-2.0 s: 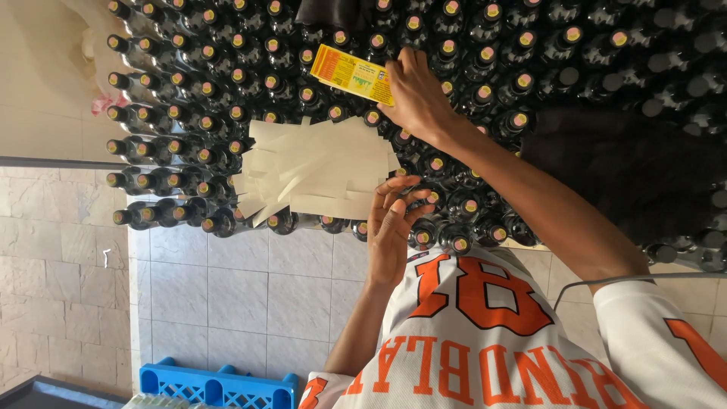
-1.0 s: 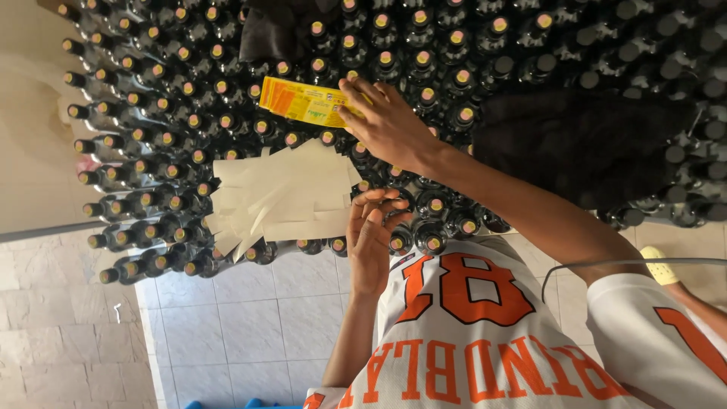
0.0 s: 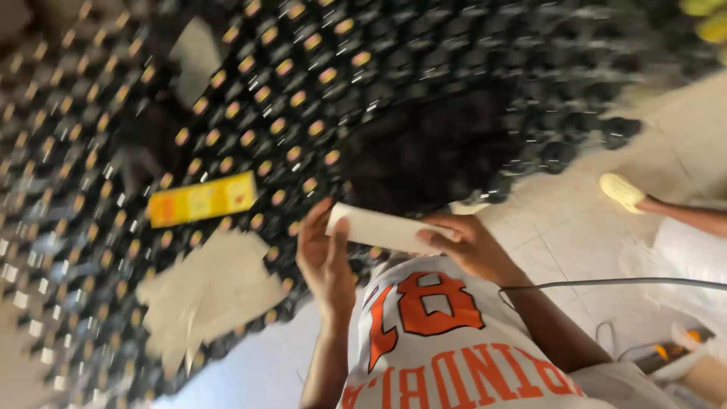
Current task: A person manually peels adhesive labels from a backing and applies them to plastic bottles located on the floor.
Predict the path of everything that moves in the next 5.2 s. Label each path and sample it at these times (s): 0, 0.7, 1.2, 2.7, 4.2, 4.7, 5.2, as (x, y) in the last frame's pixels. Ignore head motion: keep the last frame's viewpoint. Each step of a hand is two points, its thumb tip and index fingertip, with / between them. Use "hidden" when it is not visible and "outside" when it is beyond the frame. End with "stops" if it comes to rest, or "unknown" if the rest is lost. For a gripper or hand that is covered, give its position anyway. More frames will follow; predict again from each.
yellow adhesive label: (386, 229) (565, 186) (625, 173) (483, 214) (471, 153) (458, 170) (495, 152)
white backing paper strip: (386, 229) (579, 185) (641, 169) (481, 214) (221, 287) hidden hidden
left hand: (344, 224)/(328, 204) (554, 185)/(542, 167) (617, 173)/(608, 165) (469, 204)/(445, 178) (169, 322)/(171, 304) (337, 262)/(341, 241) (473, 182)/(467, 169)
right hand: (425, 235)/(414, 222) (549, 201)/(581, 167) (649, 180)/(667, 146) (493, 209)/(482, 193) (534, 132)/(533, 132) (493, 165)/(499, 162) (534, 185)/(503, 157)

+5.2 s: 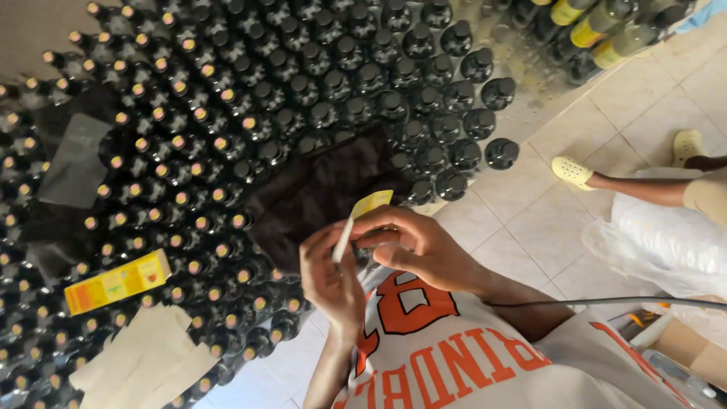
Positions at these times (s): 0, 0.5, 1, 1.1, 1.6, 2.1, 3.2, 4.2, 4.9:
yellow adhesive label: (358, 212) (344, 211) (324, 228) (307, 237) (252, 305) (243, 325) (273, 296) (286, 280) (311, 235)
clear plastic bottle with black cap: (498, 93) (498, 95) (567, 58) (576, 49) (340, 184) (303, 214) (296, 213) stops
left hand: (346, 242)/(337, 232) (307, 223)/(296, 210) (288, 245)/(284, 241) (272, 255)/(268, 250) (210, 324)/(204, 314) (195, 347)/(193, 339) (225, 316)/(220, 304) (241, 303)/(236, 285) (269, 261)/(264, 255)
right hand: (378, 251)/(355, 224) (496, 123)/(503, 80) (541, 90)/(564, 61) (550, 79)/(574, 54) (334, 200)/(355, 151) (297, 225)/(309, 178) (294, 233)/(302, 184) (340, 161)/(331, 159) (362, 255)/(351, 216)

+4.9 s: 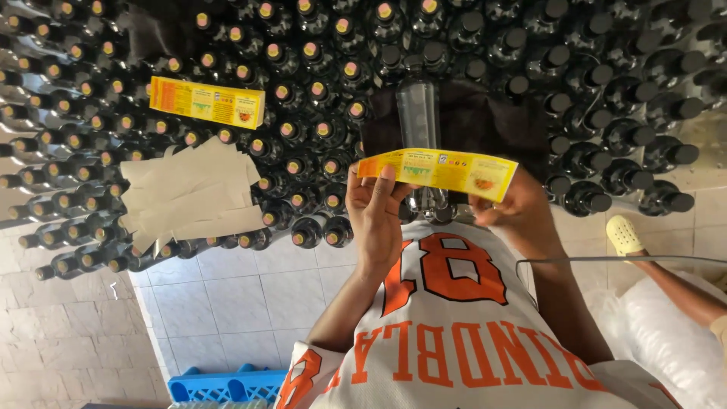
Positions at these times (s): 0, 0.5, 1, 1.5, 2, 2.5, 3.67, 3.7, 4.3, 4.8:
yellow adhesive label: (437, 169) (438, 200) (437, 170) (433, 146) (431, 135) stops
left hand: (388, 172)/(380, 162) (434, 222)/(407, 168) (407, 182)/(401, 173) (406, 150)/(396, 134) (401, 138)/(394, 123) (400, 138)/(396, 123) (402, 140)/(397, 126) (402, 140)/(397, 125) (402, 141)/(396, 128) (403, 136)/(398, 122)
right hand: (477, 220)/(477, 172) (456, 204)/(463, 192) (464, 173)/(466, 163) (454, 145)/(462, 140) (453, 133)/(460, 132) (453, 133)/(457, 131) (451, 136)/(458, 130) (451, 136)/(457, 130) (449, 135)/(455, 133) (444, 135)/(457, 130)

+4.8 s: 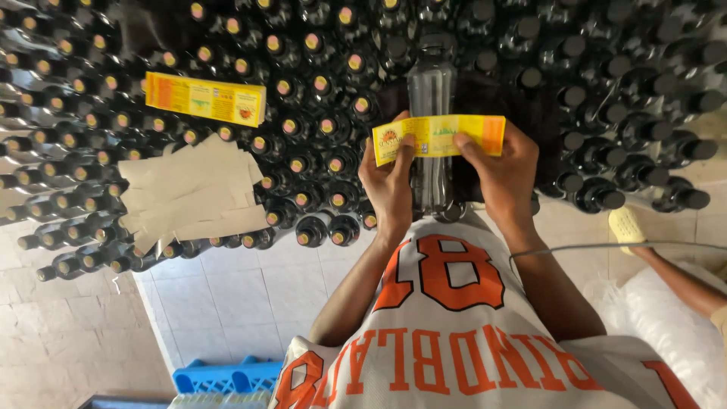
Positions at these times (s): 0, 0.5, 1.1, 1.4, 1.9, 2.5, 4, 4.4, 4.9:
yellow adhesive label: (438, 136) (482, 175) (468, 183) (457, 214) (482, 242) (464, 251) (415, 218) (424, 205) (418, 186)
clear plastic bottle with black cap: (432, 127) (516, 119) (505, 132) (472, 171) (464, 194) (442, 207) (404, 176) (409, 164) (412, 159)
left hand: (413, 137)/(407, 122) (464, 173)/(450, 162) (443, 201)/(440, 186) (418, 184)/(433, 171) (398, 199)/(453, 182) (375, 211)/(440, 197) (431, 242)/(400, 169) (431, 215)/(368, 153) (417, 187)/(395, 138)
right hand: (454, 135)/(468, 129) (441, 218)/(474, 139) (442, 202)/(454, 164) (434, 198)/(446, 175) (423, 211)/(432, 192) (414, 238)/(416, 219) (402, 249)/(422, 184) (410, 236)/(444, 178) (414, 240)/(456, 179)

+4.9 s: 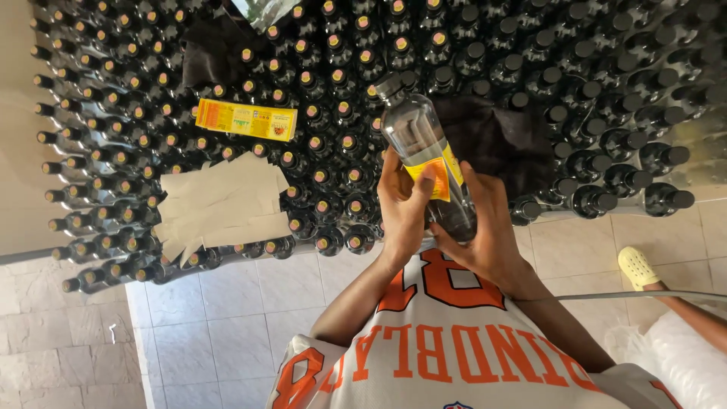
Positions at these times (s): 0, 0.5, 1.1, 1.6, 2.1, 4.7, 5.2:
yellow adhesive label: (433, 175) (450, 176) (464, 172) (501, 169) (561, 144) hidden hidden
clear plastic bottle with black cap: (426, 157) (440, 155) (451, 152) (492, 142) (584, 116) hidden hidden
left hand: (433, 173)/(411, 137) (456, 167)/(434, 126) (473, 158)/(451, 121) (551, 203)/(521, 146) (573, 173)/(548, 119) (512, 134)/(493, 116) (528, 132)/(514, 106)
right hand: (431, 226)/(466, 165) (446, 217)/(485, 168) (459, 209)/(495, 167) (485, 199)/(558, 166) (702, 149)/(692, 101) unknown

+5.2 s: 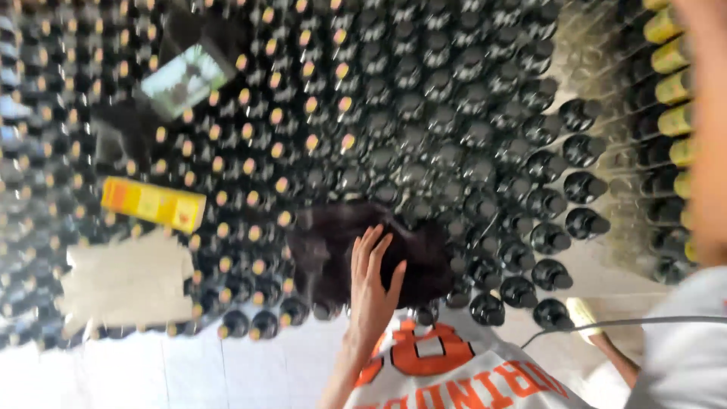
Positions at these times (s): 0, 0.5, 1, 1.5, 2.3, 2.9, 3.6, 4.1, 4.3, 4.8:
clear plastic bottle with black cap: hidden (504, 220) (321, 294) (338, 288) stops
yellow label with white backing: hidden hidden hidden hidden (112, 247) (126, 235) (132, 278) (277, 294) (336, 337) (321, 383)
left hand: (404, 263)/(392, 237) (352, 327)/(354, 304) (310, 348)/(315, 328) (307, 314)/(307, 295) (181, 283)/(166, 265) (167, 252)/(167, 240) (109, 324)/(104, 321) (252, 310)/(249, 297) (311, 330)/(306, 312) (325, 347)/(326, 334)

